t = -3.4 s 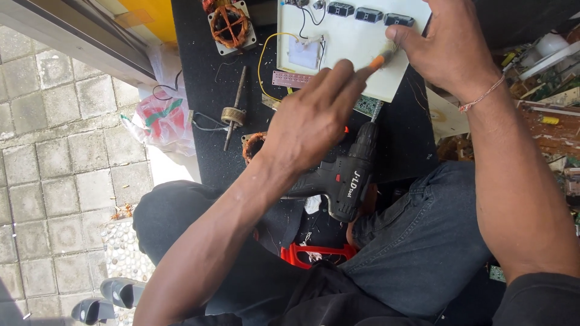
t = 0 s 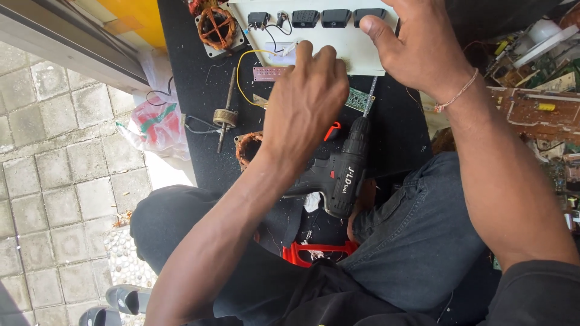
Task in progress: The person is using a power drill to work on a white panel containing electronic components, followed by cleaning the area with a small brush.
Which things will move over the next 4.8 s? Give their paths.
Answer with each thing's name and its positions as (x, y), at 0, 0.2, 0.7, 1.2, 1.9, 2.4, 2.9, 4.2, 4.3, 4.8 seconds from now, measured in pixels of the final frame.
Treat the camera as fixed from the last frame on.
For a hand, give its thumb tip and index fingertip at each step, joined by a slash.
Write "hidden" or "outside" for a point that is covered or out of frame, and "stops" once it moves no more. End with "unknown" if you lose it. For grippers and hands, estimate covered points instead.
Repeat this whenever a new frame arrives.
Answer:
white panel with sockets and wiring: hidden hidden (318, 34) (319, 39) (320, 40) (311, 42) (312, 43) (312, 42) (308, 42) (313, 40)
small orange-handled paintbrush: hidden (369, 68) (328, 62) (358, 73) (361, 67) (245, 20) (253, 21) (330, 32) (351, 37) (357, 30)
left hand: (318, 74)/(323, 79) (359, 83)/(353, 79) (299, 72)/(307, 66) (319, 90)/(330, 77) (315, 93)/(329, 80) (220, 38)/(217, 34) (230, 60)/(236, 34) (296, 62)/(307, 38) (304, 64)/(316, 40) (311, 60)/(329, 35)

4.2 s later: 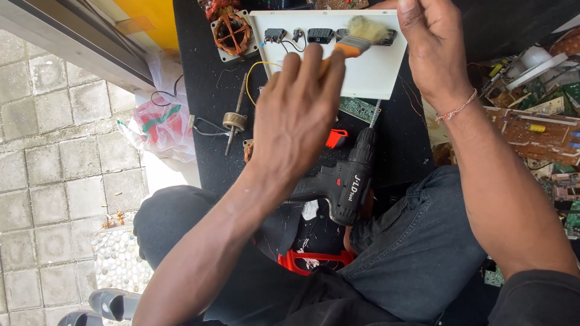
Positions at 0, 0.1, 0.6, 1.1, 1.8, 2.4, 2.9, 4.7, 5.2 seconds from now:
white panel with sockets and wiring: (330, 53) (326, 53) (330, 51) (334, 53) (329, 51) (327, 52) (335, 51) hidden (363, 44)
small orange-handled paintbrush: (352, 45) (371, 51) (377, 45) (370, 35) (385, 53) (375, 69) (324, 60) (262, 41) (311, 57)
left hand: (316, 71)/(329, 49) (324, 74)/(338, 52) (330, 70)/(351, 47) (322, 78)/(344, 40) (368, 101)/(367, 78) (350, 113)/(355, 97) (308, 81)/(309, 92) (235, 58)/(238, 68) (272, 66)/(281, 59)
right hand: outside/(376, 11) outside/(378, 15) outside outside outside/(377, 0) outside (397, 0)/outside unknown

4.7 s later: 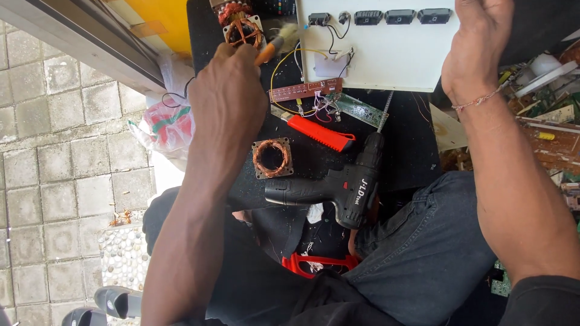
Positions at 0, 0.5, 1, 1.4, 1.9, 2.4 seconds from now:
small orange-handled paintbrush: (274, 46) (321, 62) (317, 60) (318, 58) (303, 66) (325, 61)
left hand: (248, 62)/(250, 71) (283, 70)/(292, 63) (290, 77)/(304, 64) (292, 80)/(302, 59) (279, 83)/(288, 64) (297, 84)/(304, 69)

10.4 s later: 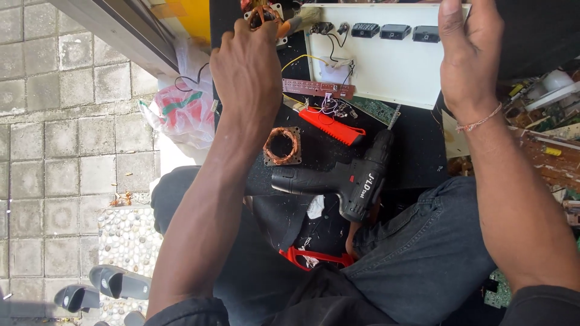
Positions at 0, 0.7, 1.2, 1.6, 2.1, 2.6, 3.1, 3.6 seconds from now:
small orange-handled paintbrush: (292, 25) (302, 54) (327, 54) (326, 51) (263, 50) (306, 67) (313, 78) (334, 93)
left hand: (269, 37)/(269, 30) (270, 73)/(285, 64) (298, 63)/(310, 55) (291, 66)/(302, 59) (242, 67)/(249, 73) (286, 79)/(288, 81) (306, 82)/(295, 96) (317, 83)/(308, 106)
right hand: outside outside outside outside/(442, 0) outside/(444, 2) outside/(447, 5) outside/(445, 1) outside

